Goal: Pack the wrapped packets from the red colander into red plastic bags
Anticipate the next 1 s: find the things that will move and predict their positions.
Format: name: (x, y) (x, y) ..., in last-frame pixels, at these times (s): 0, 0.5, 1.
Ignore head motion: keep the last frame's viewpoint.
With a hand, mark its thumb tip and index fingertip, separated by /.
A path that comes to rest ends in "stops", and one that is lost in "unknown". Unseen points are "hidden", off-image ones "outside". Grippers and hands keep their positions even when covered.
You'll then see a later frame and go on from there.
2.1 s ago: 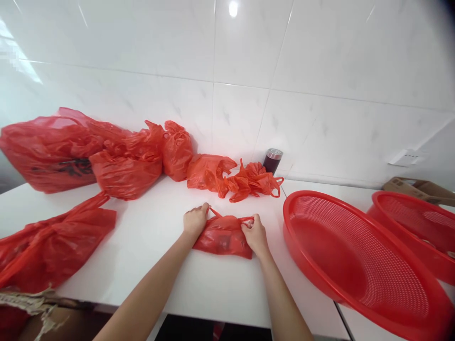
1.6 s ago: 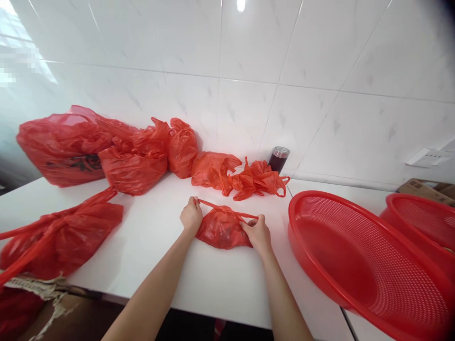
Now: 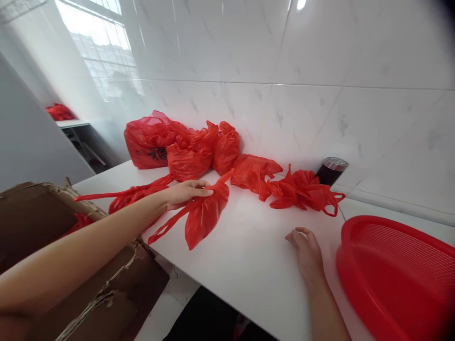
small filled red plastic bag: (205, 214) (18, 241) (99, 267)
left hand: (213, 192)/(214, 193) outside (94, 252)/(92, 253)
right hand: (293, 230)/(296, 230) (250, 225)/(255, 226) (174, 235)/(177, 238)

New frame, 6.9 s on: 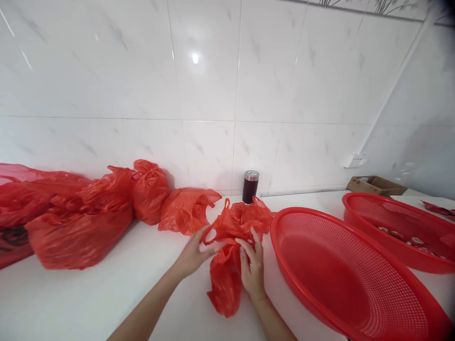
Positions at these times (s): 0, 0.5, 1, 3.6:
large red plastic bag: (186, 209) (191, 209) hidden (214, 325)
crumpled red plastic bag: (225, 279) (232, 274) (235, 273) (173, 222)
left hand: (212, 243)/(209, 227) (186, 208)/(178, 200) unknown
right hand: (243, 249)/(237, 239) (253, 250)/(244, 242) (251, 248)/(245, 244) (245, 278)/(238, 260)

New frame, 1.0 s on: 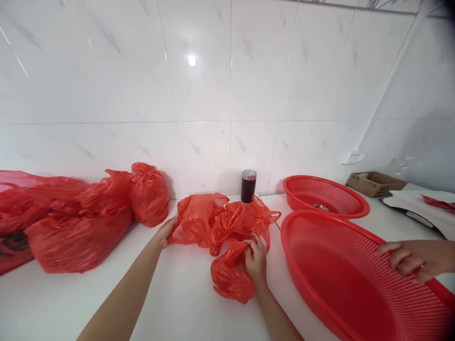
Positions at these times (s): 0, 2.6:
crumpled red plastic bag: (232, 273) (168, 224)
right hand: (248, 247)/(242, 244) (241, 278)/(234, 260)

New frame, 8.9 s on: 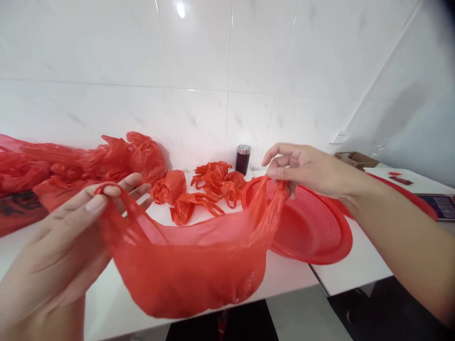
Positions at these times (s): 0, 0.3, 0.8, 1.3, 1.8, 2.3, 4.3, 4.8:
large red plastic bag: (192, 270) (205, 234) (203, 254) (200, 237) (198, 250) (201, 251) (208, 257) (91, 247)
left hand: (110, 195)/(118, 187) (175, 204)/(175, 170) (208, 183)/(206, 197) (189, 221)/(199, 225) (175, 219)/(173, 237) (201, 220)/(199, 229) (193, 253)/(189, 254) unknown
right hand: (266, 174)/(263, 170) (247, 180)/(241, 168) (207, 187)/(207, 183) (208, 200)/(197, 195) (227, 234)/(234, 247) (216, 246)/(222, 243) (265, 263)/(266, 263) (279, 239)/(281, 226)

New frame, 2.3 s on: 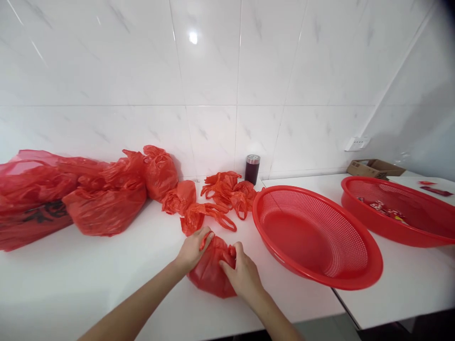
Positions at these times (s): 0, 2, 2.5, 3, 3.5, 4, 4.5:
large red plastic bag: (213, 267) (220, 274) (112, 258) stops
thin red plastic bag with loop handles: (198, 218) (198, 218) (198, 218) (198, 218) (222, 239) (230, 260) (234, 255)
left hand: (211, 231)/(209, 240) (203, 266)/(199, 267) unknown
right hand: (226, 260)/(233, 256) (279, 283)/(280, 282) (294, 255)/(296, 240) (252, 237)/(249, 230) (233, 245)/(227, 247) (244, 244)/(239, 242) (245, 245)/(249, 240)

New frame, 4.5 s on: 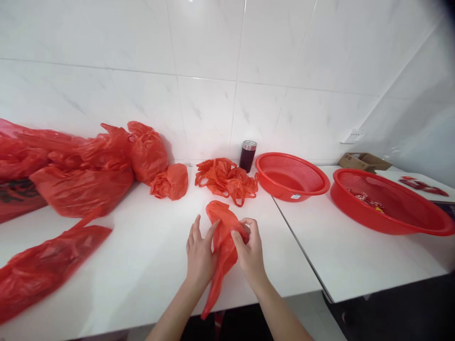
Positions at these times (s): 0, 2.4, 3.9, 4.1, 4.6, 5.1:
thin red plastic bag with loop handles: (224, 242) hidden hidden (236, 281) (225, 276) (219, 263)
large red colander: (387, 203) (371, 247) (315, 231) (315, 231) (315, 231) (313, 213)
right hand: (236, 231)/(240, 227) (292, 232)/(296, 230) (296, 208)/(300, 201) (292, 194)/(298, 188) (232, 281)/(214, 246) (293, 237)/(279, 228)

